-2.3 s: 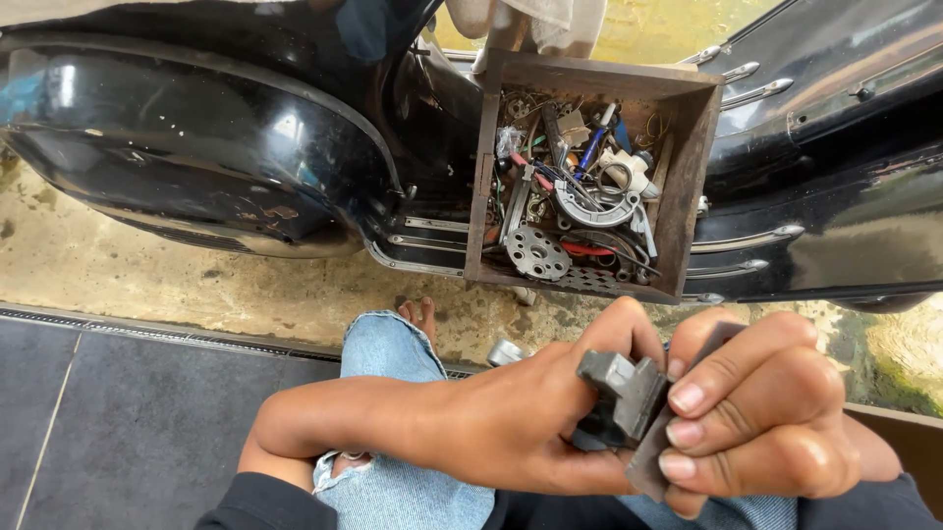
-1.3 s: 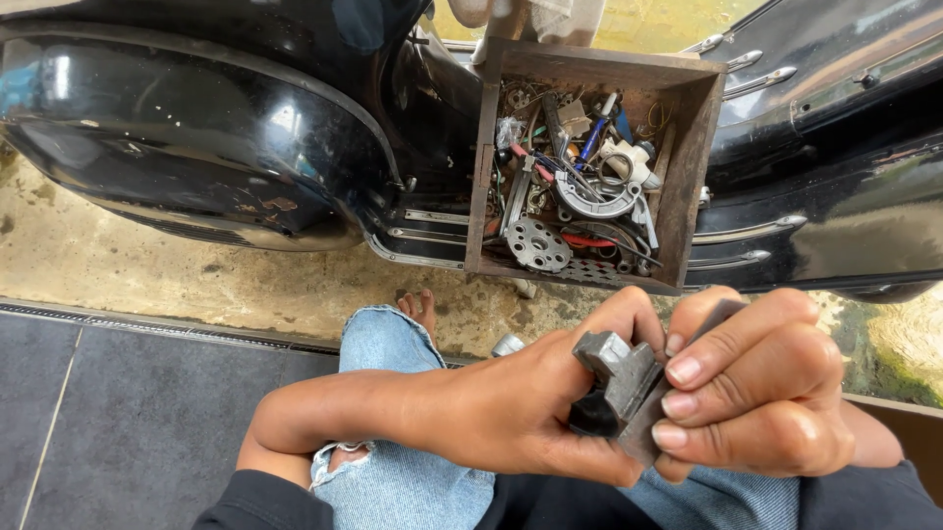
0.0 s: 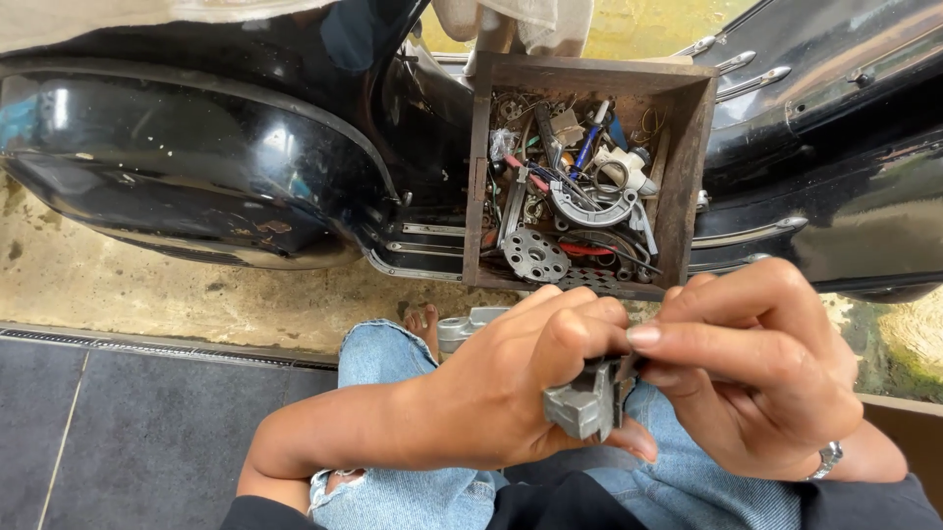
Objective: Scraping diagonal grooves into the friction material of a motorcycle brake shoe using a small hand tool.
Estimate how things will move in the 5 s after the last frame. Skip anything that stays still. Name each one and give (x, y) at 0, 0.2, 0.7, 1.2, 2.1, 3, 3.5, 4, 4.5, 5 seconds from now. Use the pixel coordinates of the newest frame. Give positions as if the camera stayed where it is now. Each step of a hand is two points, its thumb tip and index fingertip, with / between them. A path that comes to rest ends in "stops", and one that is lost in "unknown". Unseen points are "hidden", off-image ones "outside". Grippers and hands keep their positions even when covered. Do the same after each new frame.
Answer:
curved metal brake shoe with dark lining: (586, 397) (588, 403) (588, 410) (594, 416) (592, 391) (588, 363) (587, 364) (575, 346) (544, 381) (556, 363)
small flat metal scraper blade: (626, 372) (626, 381) (624, 388) (628, 373) (620, 355) (618, 319) (619, 319) (617, 329) (722, 366) (655, 344)
left hand: (642, 462)/(632, 337) (647, 474)/(628, 341) (659, 447)/(624, 335) (670, 443)/(635, 336) (660, 422)/(619, 326) (655, 423)/(613, 299) (654, 423)/(608, 308) (626, 403)/(588, 292) (584, 456)/(579, 317) (599, 416)/(587, 301)
right hand: (646, 354)/(652, 339) (637, 361)/(638, 343) (647, 375)/(634, 341) (649, 364)/(657, 336) (638, 343)/(636, 318) (633, 313)/(637, 290) (634, 317)/(634, 294) (630, 326)/(623, 304) (700, 343)/(728, 333) (648, 368)/(637, 285)

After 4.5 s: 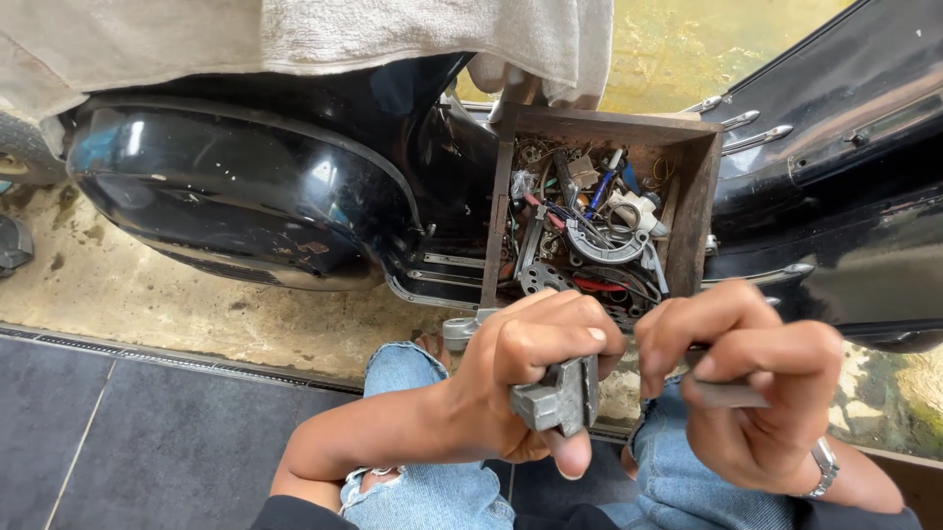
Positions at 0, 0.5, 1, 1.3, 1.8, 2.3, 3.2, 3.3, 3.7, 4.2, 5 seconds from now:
curved metal brake shoe with dark lining: (563, 397) (574, 381) (597, 410) (585, 389) (595, 435) (586, 450) (595, 453) (596, 453) (592, 448) stops
small flat metal scraper blade: (722, 392) (662, 372) (649, 356) (651, 409) (651, 453) (626, 450) (628, 444) (628, 445) (623, 440) (614, 428) (625, 429)
left hand: (598, 465)/(594, 342) (612, 428)/(601, 328) (624, 378)/(645, 348) (625, 429)/(635, 428) (606, 472)/(617, 418) (586, 364)/(587, 360) (580, 385)/(586, 369) (578, 385)/(584, 369) (575, 371)/(581, 361) (579, 364)/(576, 360) (570, 361)/(572, 360)
right hand: (701, 371)/(726, 362) (655, 394)/(645, 317) (659, 365)/(602, 296) (656, 413)/(617, 334) (646, 467)/(605, 393) (618, 469)/(588, 407) (621, 459)/(594, 413) (620, 459)/(593, 410) (622, 451)/(592, 400) (617, 432)/(585, 397) (620, 435)/(584, 403)

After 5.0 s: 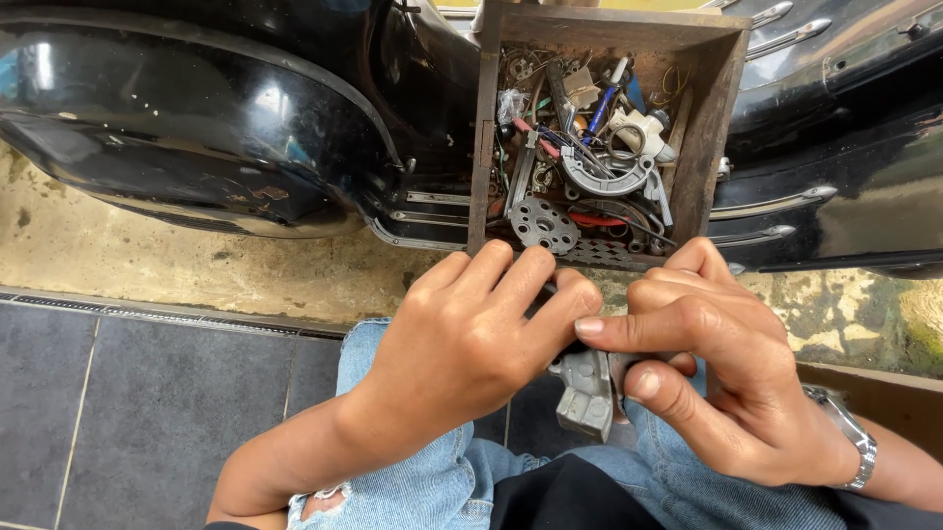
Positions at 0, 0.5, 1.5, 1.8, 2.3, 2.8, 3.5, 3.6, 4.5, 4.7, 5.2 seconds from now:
curved metal brake shoe with dark lining: (586, 383) (582, 378) (593, 370) (580, 357) (592, 395) (589, 402) (580, 370) (576, 368) (606, 404) (612, 407) (605, 394)
small flat metal scraper blade: (629, 368) (635, 366) (630, 334) (680, 318) (650, 358) (647, 355) (618, 342) (615, 356) (662, 384) (644, 376) (643, 358)
left hand: (566, 290)/(566, 289) (559, 289)/(563, 287) (553, 318)/(587, 281) (619, 432)/(590, 406) (619, 463)/(630, 373) (622, 483)/(621, 380) (628, 429)/(608, 320) (626, 425)/(608, 327) (587, 391)/(599, 481) (587, 372)/(610, 476) (600, 355)/(602, 458)
right hand: (623, 375)/(580, 339) (622, 383)/(581, 335) (635, 341)/(591, 315) (736, 316)/(636, 313) (676, 344)/(645, 358) (668, 367)/(649, 321) (632, 346)/(626, 312) (634, 365)/(617, 335) (675, 364)/(689, 363) (652, 371)/(675, 384) (628, 355)/(630, 378)

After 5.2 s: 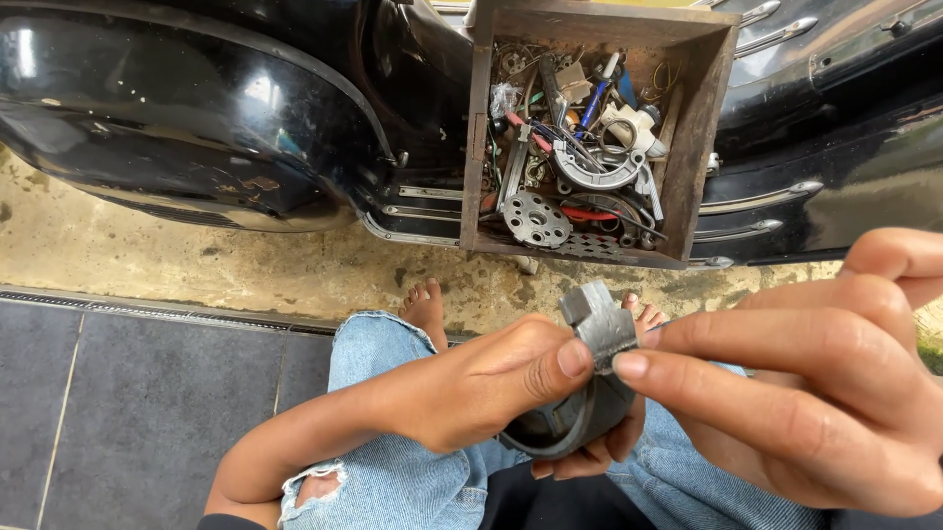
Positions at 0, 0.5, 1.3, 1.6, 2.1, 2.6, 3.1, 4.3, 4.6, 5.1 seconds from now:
curved metal brake shoe with dark lining: (597, 386) (571, 363) (545, 332) (530, 347) (566, 357) (557, 347) (550, 347) (539, 337) (519, 332) (526, 323)
small flat metal scraper blade: (637, 350) (611, 347) (574, 341) (628, 344) (590, 362) (578, 349) (572, 354) (563, 352) (569, 354) (571, 343)
left hand: (592, 346)/(594, 451) (566, 308)/(562, 414) (522, 317)/(565, 364) (492, 333)/(535, 386) (540, 352)/(587, 377) (539, 330)/(592, 353) (524, 336)/(571, 361) (506, 316)/(567, 355) (473, 304)/(549, 348) (480, 268)/(562, 337)
right hand: (621, 347)/(623, 370) (615, 294)/(596, 320) (600, 321)/(594, 344) (626, 320)/(650, 340) (596, 333)/(615, 350) (598, 321)/(597, 343) (593, 319)/(585, 344) (581, 323)/(580, 349) (595, 324)/(592, 353) (602, 322)/(590, 350)

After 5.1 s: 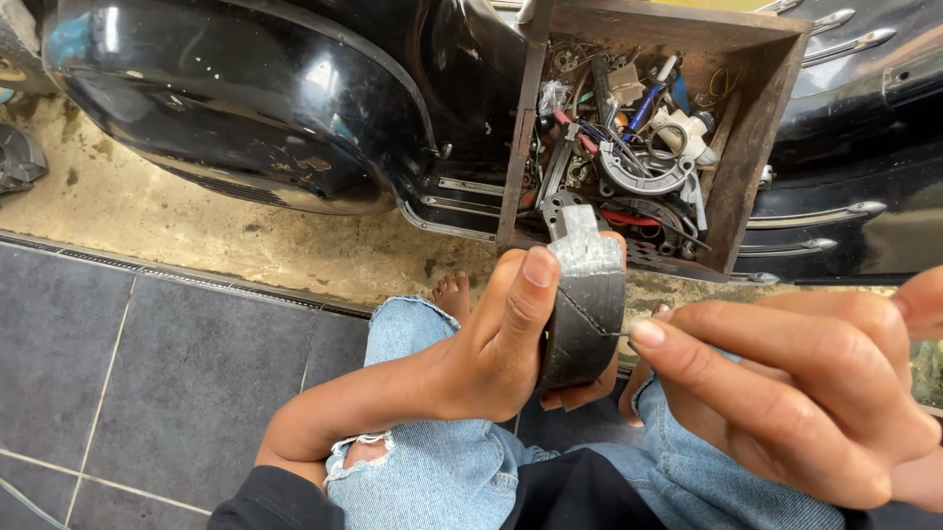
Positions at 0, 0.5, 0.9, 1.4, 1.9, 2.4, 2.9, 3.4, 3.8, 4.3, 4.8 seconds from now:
curved metal brake shoe with dark lining: (585, 309) (546, 297) (547, 319) (565, 319) (579, 350) (607, 348) (647, 361) (634, 358) (634, 357) (622, 341) (623, 339)
small flat metal scraper blade: (622, 334) (657, 330) (682, 327) (750, 327) (728, 306) (741, 318) (679, 322) (661, 328) (660, 325) (661, 343) (657, 332)
left hand: (546, 251)/(616, 327) (499, 261)/(583, 296) (490, 278)/(586, 354) (529, 282)/(607, 356) (535, 318)/(608, 384) (582, 292)/(635, 386) (649, 300)/(612, 426) (633, 300)/(610, 410) (638, 297)/(621, 412) (627, 275)/(598, 403) (624, 271)/(604, 401)
right hand: (654, 316)/(643, 341) (655, 329)/(639, 325) (713, 300)/(729, 308) (735, 311)/(796, 299) (724, 315)/(760, 286) (745, 314)/(799, 289) (681, 320)/(708, 309) (672, 326)/(682, 310) (674, 312)/(679, 308) (672, 329)/(665, 326) (668, 302)/(667, 317)

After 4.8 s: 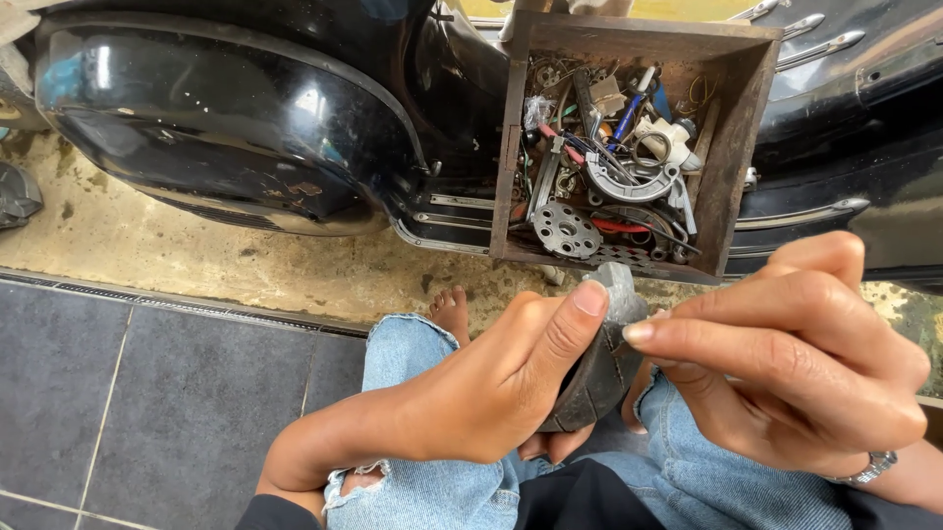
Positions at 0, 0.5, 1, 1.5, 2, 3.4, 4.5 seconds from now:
curved metal brake shoe with dark lining: (601, 361) (599, 347) (571, 324) (577, 345) (578, 342) (586, 330) (571, 316)
left hand: (597, 295)/(587, 423) (597, 294)/(596, 393) (549, 274)/(583, 368) (563, 282)/(543, 427) (573, 281)/(557, 408) (574, 265)/(584, 369) (555, 255)/(569, 367)
right hand: (647, 320)/(645, 337) (645, 297)/(635, 325) (634, 324)/(610, 341) (632, 314)/(601, 340) (644, 308)/(603, 333) (632, 254)/(588, 272) (616, 292)/(593, 313)

